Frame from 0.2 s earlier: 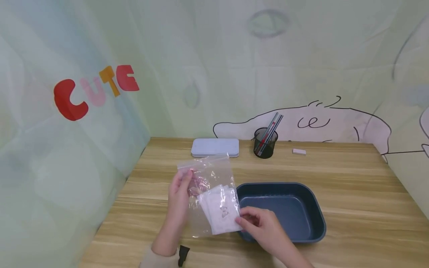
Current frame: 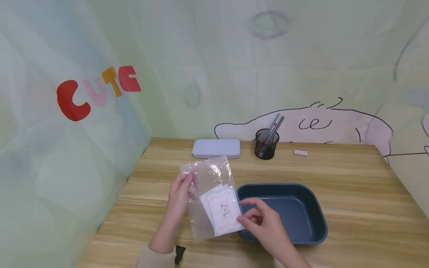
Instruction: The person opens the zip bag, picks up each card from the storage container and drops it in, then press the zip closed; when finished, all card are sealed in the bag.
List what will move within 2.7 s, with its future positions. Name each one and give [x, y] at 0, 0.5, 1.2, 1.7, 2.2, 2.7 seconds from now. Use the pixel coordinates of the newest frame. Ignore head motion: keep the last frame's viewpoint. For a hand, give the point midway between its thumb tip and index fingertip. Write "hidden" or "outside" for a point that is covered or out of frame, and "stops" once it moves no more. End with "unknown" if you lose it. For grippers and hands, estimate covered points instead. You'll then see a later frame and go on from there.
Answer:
clear zip bag with white cards: [212, 199] [207, 199] [202, 206] [202, 210] stops
left hand: [187, 173] [188, 173] [189, 183] [189, 186] [187, 190] [186, 190]
right hand: [231, 211] [219, 224] [212, 230] [219, 234] [216, 238] [215, 242]

